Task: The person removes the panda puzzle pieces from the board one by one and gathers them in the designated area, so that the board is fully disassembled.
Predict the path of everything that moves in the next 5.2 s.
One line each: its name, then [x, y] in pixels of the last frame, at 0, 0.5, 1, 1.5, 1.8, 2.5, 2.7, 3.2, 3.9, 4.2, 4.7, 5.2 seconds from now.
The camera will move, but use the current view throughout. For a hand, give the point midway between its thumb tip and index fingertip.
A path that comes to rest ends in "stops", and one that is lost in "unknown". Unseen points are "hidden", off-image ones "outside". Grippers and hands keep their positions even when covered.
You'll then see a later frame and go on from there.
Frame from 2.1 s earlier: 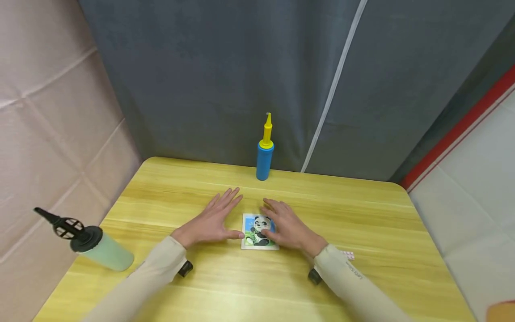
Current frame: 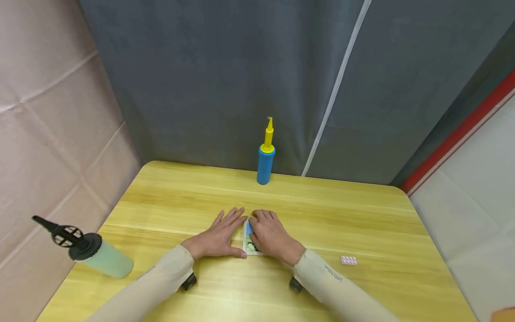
blue sky corner puzzle piece: [249, 225] [249, 225] [249, 225] [249, 225] [249, 225] [249, 225] [249, 225] [250, 225] [251, 225] [252, 224] [252, 223] [276, 209]
right hand: [247, 229] [250, 231] [248, 231] [247, 230] [248, 231] [248, 230] [248, 230] [247, 231] [247, 229] [247, 226] [247, 226] [273, 209]

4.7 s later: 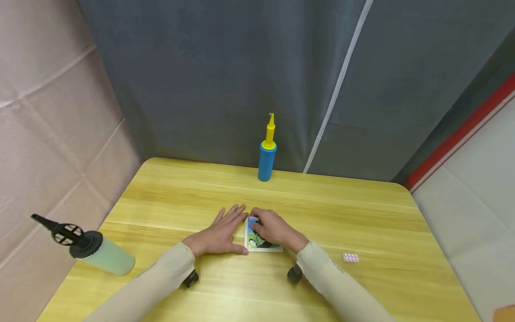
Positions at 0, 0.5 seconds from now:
blue sky corner puzzle piece: [253, 220] [277, 206]
right hand: [249, 223] [274, 206]

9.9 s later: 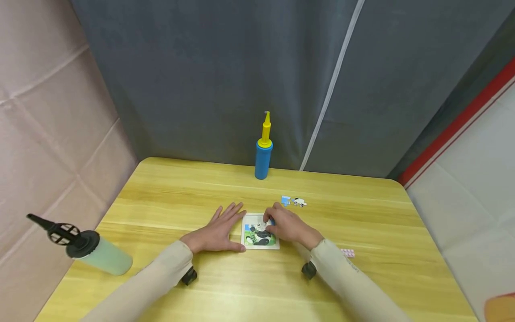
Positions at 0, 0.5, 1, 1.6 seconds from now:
panda ear corner puzzle piece: [270, 223] [266, 222] [266, 221] [298, 203]
right hand: [265, 228] [266, 225] [266, 221] [300, 201]

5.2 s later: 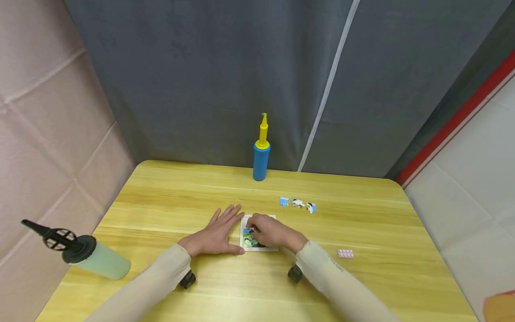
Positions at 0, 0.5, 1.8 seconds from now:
sky and bamboo puzzle piece: [250, 231] [257, 220] [283, 213]
right hand: [248, 235] [256, 223] [284, 216]

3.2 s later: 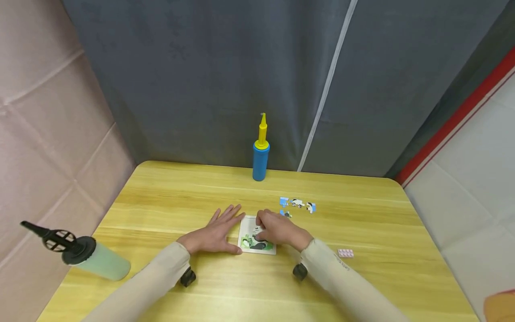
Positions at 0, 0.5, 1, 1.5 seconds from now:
black and white panda body puzzle piece: [257, 233] [259, 231] [262, 226] [286, 213]
right hand: [256, 235] [256, 233] [259, 224] [286, 211]

